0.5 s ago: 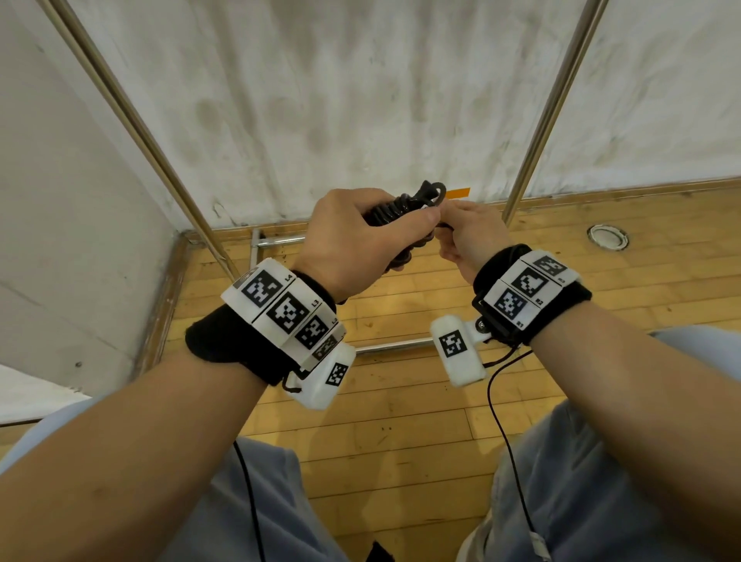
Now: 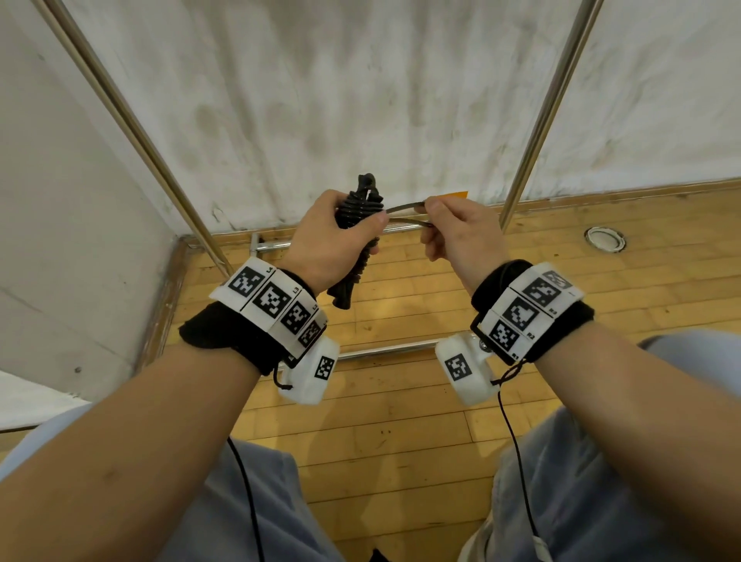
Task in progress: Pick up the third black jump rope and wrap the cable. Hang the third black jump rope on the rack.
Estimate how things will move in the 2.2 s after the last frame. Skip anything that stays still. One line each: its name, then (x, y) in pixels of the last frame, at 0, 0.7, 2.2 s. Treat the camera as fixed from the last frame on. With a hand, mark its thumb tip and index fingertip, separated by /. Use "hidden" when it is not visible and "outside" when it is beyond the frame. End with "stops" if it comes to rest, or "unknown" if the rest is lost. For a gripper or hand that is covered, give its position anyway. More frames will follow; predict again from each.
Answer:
black jump rope: (357, 232) (454, 173) hidden
left hand: (386, 210)/(369, 204) (526, 85)/(494, 82) unknown
right hand: (429, 199)/(413, 211) (574, 8)/(559, 20) unknown

